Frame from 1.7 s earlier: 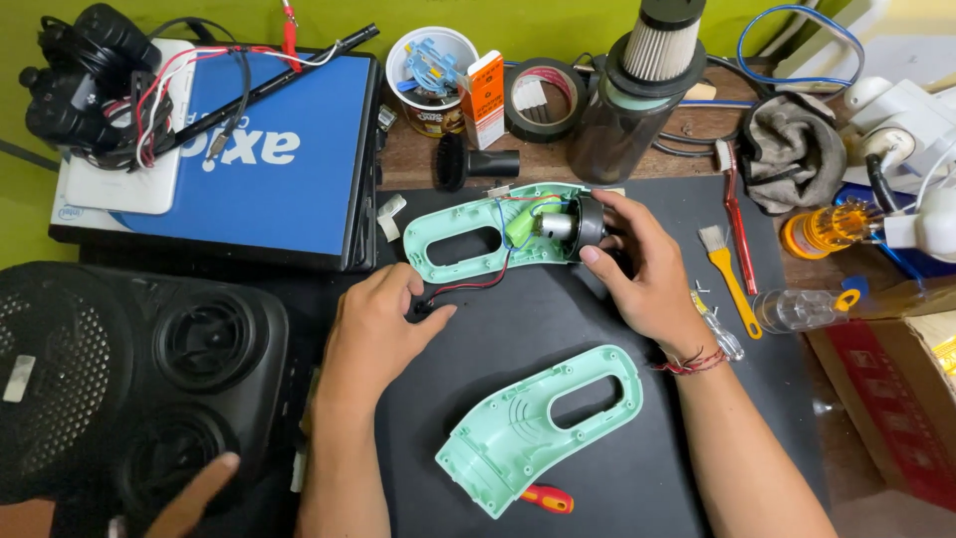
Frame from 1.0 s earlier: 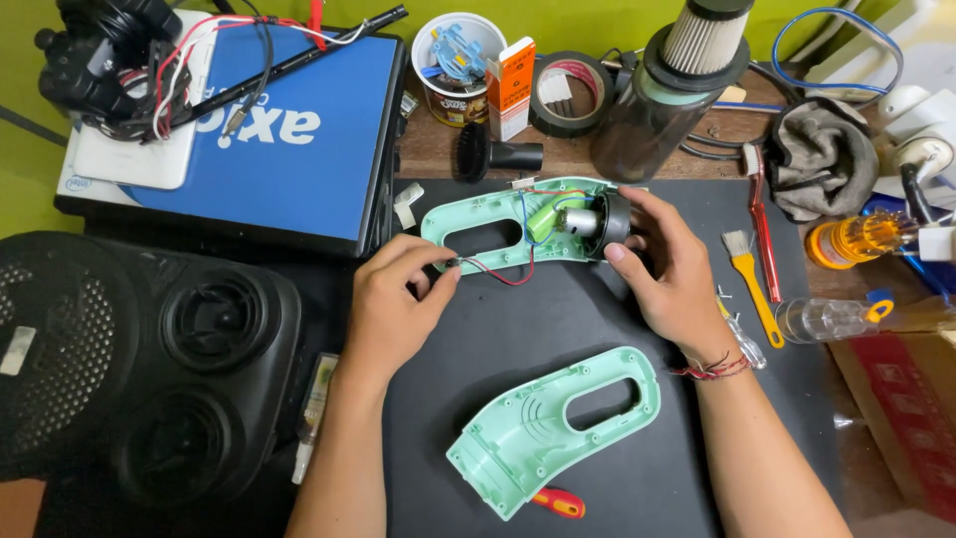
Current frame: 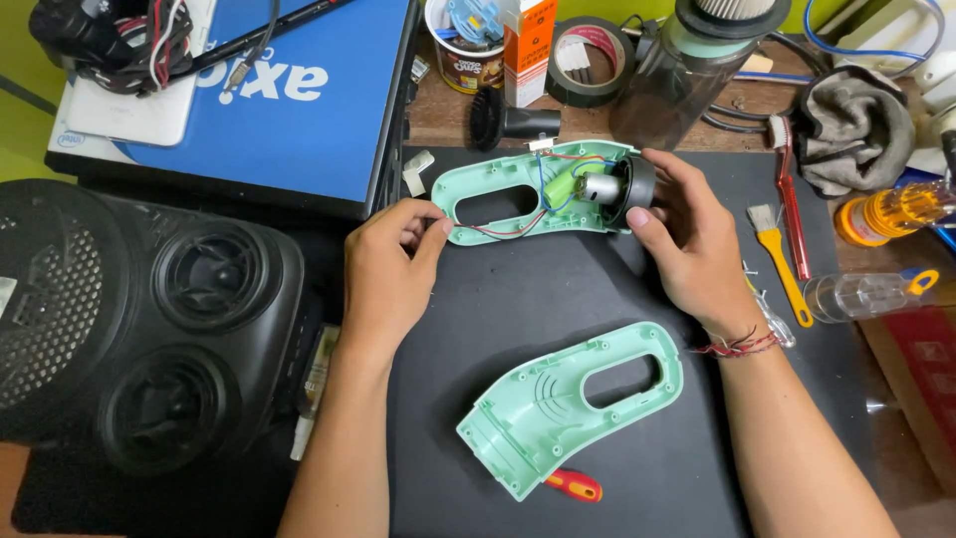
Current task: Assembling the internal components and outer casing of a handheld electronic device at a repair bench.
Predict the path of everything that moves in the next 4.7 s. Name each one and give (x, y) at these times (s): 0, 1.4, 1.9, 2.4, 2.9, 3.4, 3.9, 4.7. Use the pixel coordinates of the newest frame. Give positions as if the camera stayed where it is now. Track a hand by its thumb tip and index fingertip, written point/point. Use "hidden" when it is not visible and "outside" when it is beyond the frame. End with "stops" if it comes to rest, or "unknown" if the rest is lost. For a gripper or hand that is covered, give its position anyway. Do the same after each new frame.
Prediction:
left hand: (440, 227)/(443, 221) (425, 237)/(434, 211) (480, 228)/(441, 185) (466, 231)/(445, 187) (456, 237)/(448, 179) (453, 233)/(448, 180) stops
right hand: (637, 211)/(652, 155) (647, 205)/(667, 148) (648, 207)/(662, 155) (656, 201)/(666, 151) (655, 202)/(667, 153) (653, 202)/(667, 151) (661, 200)/(668, 144) (670, 200)/(665, 153)

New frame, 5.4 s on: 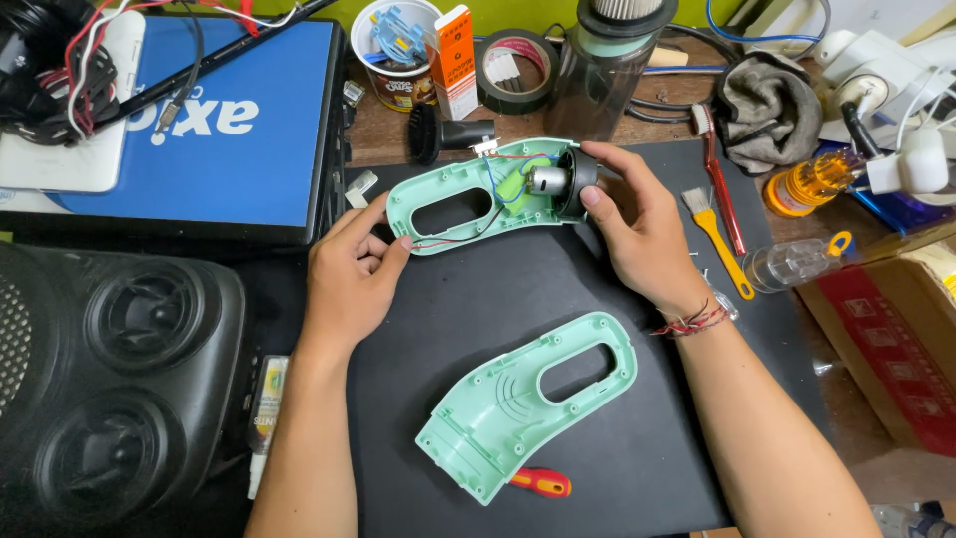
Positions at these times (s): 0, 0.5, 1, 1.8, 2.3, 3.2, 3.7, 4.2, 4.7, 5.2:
mint green casing half with motor and wires: (494, 191) (495, 192) (494, 192) (495, 191) (494, 191) (491, 187) (490, 187) (425, 200) (486, 196) (491, 189)
empty mint green casing half: (524, 403) (524, 403) (524, 403) (524, 403) (524, 403) (512, 406) (531, 319) (566, 220) (612, 189) (765, 212)
right hand: (591, 187)/(588, 143) (593, 187)/(596, 135) (595, 185)/(584, 149) (591, 192)/(587, 144) (589, 204)/(599, 137) (516, 407)/(507, 346) (568, 305)/(558, 300) (661, 223)/(650, 202) (668, 374)/(711, 193) (696, 331)/(846, 136)

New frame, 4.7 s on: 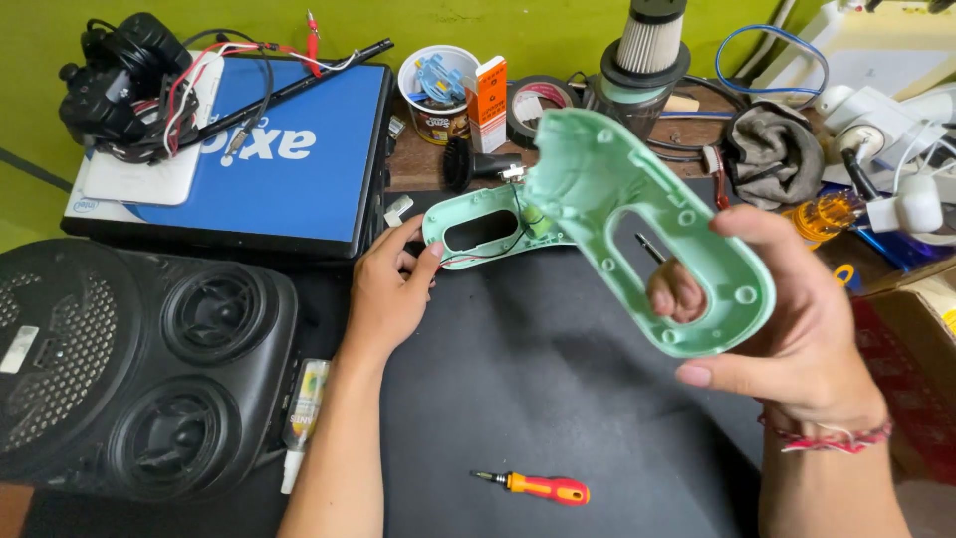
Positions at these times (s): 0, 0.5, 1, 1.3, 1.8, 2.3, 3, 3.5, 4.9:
mint green casing half with motor and wires: (515, 221) (520, 215) (520, 216) (483, 222) hidden hidden hidden (527, 250) (537, 194)
empty mint green casing half: (635, 217) (768, 240) (721, 217) (607, 211) (531, 215) (532, 207) (529, 213) (527, 219) (535, 235)
left hand: (434, 247)/(424, 216) (443, 254)/(423, 217) (444, 255)/(427, 218) (443, 254)/(422, 216) (395, 229)/(429, 236) (400, 229)/(426, 246) (431, 239)/(425, 220) (437, 249)/(422, 225) (441, 246)/(423, 214)
right hand: (684, 378)/(722, 222) (710, 340)/(834, 178) (661, 256)/(732, 143) (521, 269)/(513, 154) (443, 283)/(409, 216) (450, 271)/(423, 197) (454, 264)/(449, 191) (594, 198)/(620, 164) (578, 279)/(608, 187)

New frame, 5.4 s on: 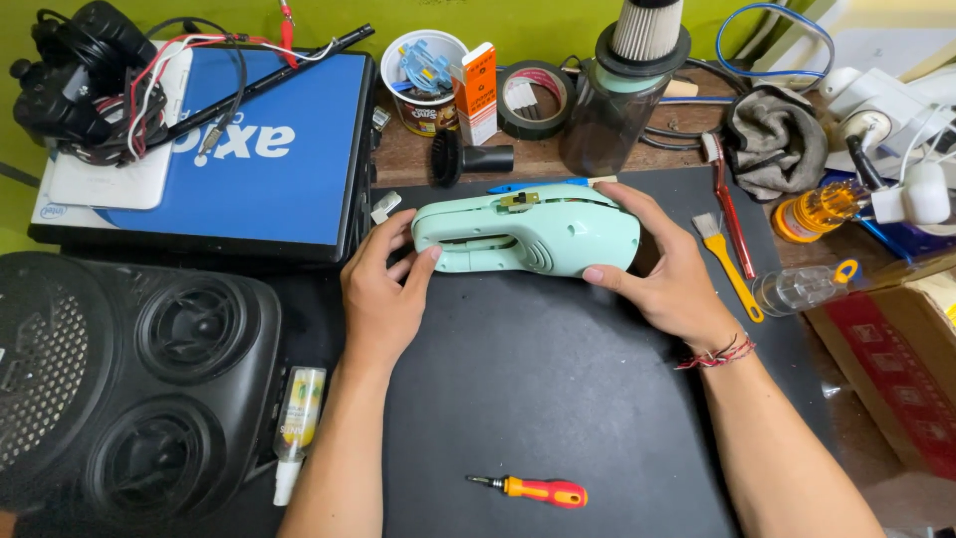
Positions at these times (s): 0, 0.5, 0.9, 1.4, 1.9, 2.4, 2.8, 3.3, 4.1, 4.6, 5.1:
mint green casing half with motor and wires: (532, 194) (528, 199) (530, 202) (514, 205) (520, 194) (523, 236) (525, 269) (522, 261) (505, 259) (520, 241) (532, 292)
empty mint green casing half: (530, 238) (526, 242) (528, 243) (509, 246) (512, 234) (524, 241) (525, 224) (521, 217) (508, 219) (528, 203) (496, 223)
left hand: (434, 248)/(413, 214) (435, 247)/(410, 218) (438, 246)/(415, 215) (417, 237)/(398, 203) (418, 237)/(393, 203) (429, 251)/(419, 227) (430, 235)/(418, 218) (451, 255)/(412, 204) (428, 239)/(395, 196) (501, 251)/(474, 203) (504, 294)/(526, 226)
right hand: (577, 274)/(602, 184) (579, 285)/(607, 193) (581, 287)/(605, 200) (551, 295)/(591, 205) (565, 255)/(593, 198) (630, 212)/(606, 189) (586, 252)/(612, 177) (612, 236)/(619, 174) (554, 286)/(598, 183) (554, 263)/(599, 193) (532, 310)/(556, 219)

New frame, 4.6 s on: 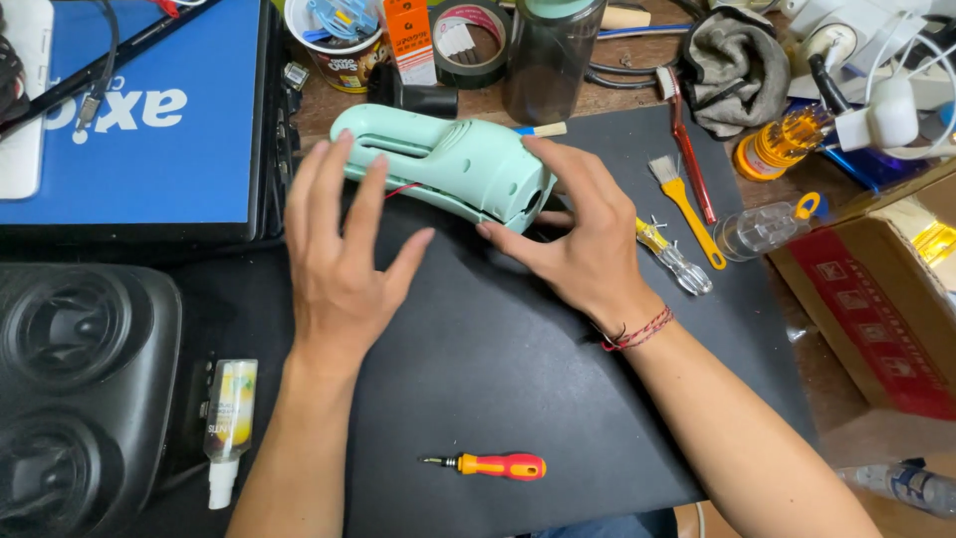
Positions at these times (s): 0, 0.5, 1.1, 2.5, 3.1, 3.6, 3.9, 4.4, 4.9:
mint green casing half with motor and wires: (442, 203) (463, 260) (459, 289) (452, 285) (449, 287) (450, 285) (448, 288) (441, 319) (406, 305)
empty mint green casing half: (447, 158) (414, 185) (421, 204) (418, 200) (417, 202) (415, 201) (415, 203) (439, 228) (389, 221)
left hand: (427, 217)/(381, 163) (441, 265)/(444, 185) (474, 264)/(440, 192) (468, 254)/(428, 196) (464, 254)/(423, 196) (461, 251)/(421, 196) (459, 252)/(418, 196) (482, 321)/(395, 209) (438, 319)/(319, 197)
right hand: (486, 226)/(524, 140) (463, 281)/(476, 175) (455, 302)/(482, 204) (450, 292)/(469, 198) (455, 286)/(475, 196) (456, 283)/(478, 194) (459, 286)/(477, 198) (454, 343)/(512, 212) (466, 348)/(524, 160)

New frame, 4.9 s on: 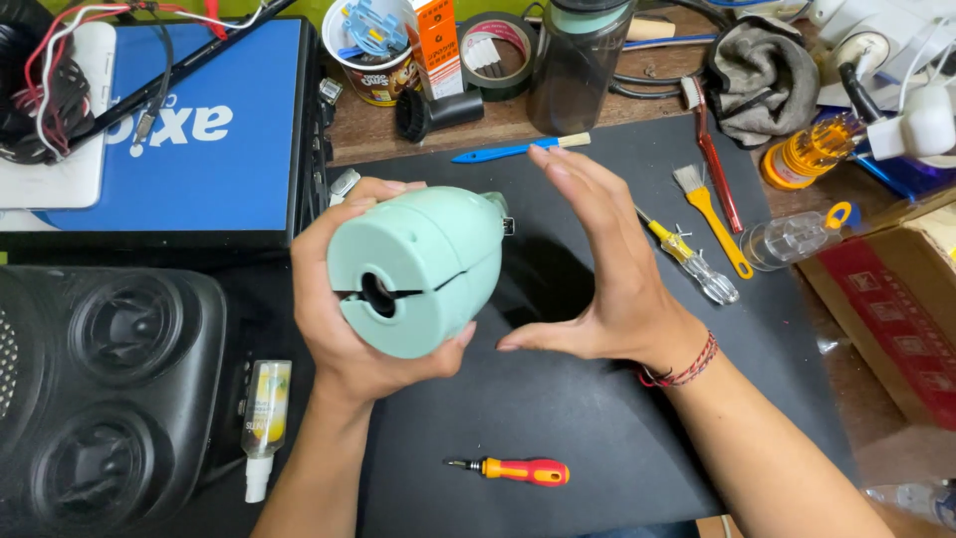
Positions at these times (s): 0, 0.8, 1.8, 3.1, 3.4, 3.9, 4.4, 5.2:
mint green casing half with motor and wires: (441, 311) (458, 263) (441, 234) (457, 219) (452, 219) (456, 212) (449, 215) (448, 207)
empty mint green casing half: (426, 232) (458, 206) (452, 179) hidden hidden (461, 257) (455, 259) (453, 250)
left hand: (470, 325)/(363, 209) (397, 278)/(377, 168) (352, 231)/(375, 182) (380, 200)/(375, 191) (376, 195)/(376, 197) (388, 196)/(383, 198) (380, 199)/(375, 196) (378, 198)/(364, 176)
right hand: (494, 353)/(553, 174) (522, 265)/(513, 214) (515, 295)/(519, 201) (562, 201)/(545, 194) (507, 260)/(509, 195) (519, 250)/(518, 215) (520, 262)/(521, 234) (543, 239)/(547, 221)

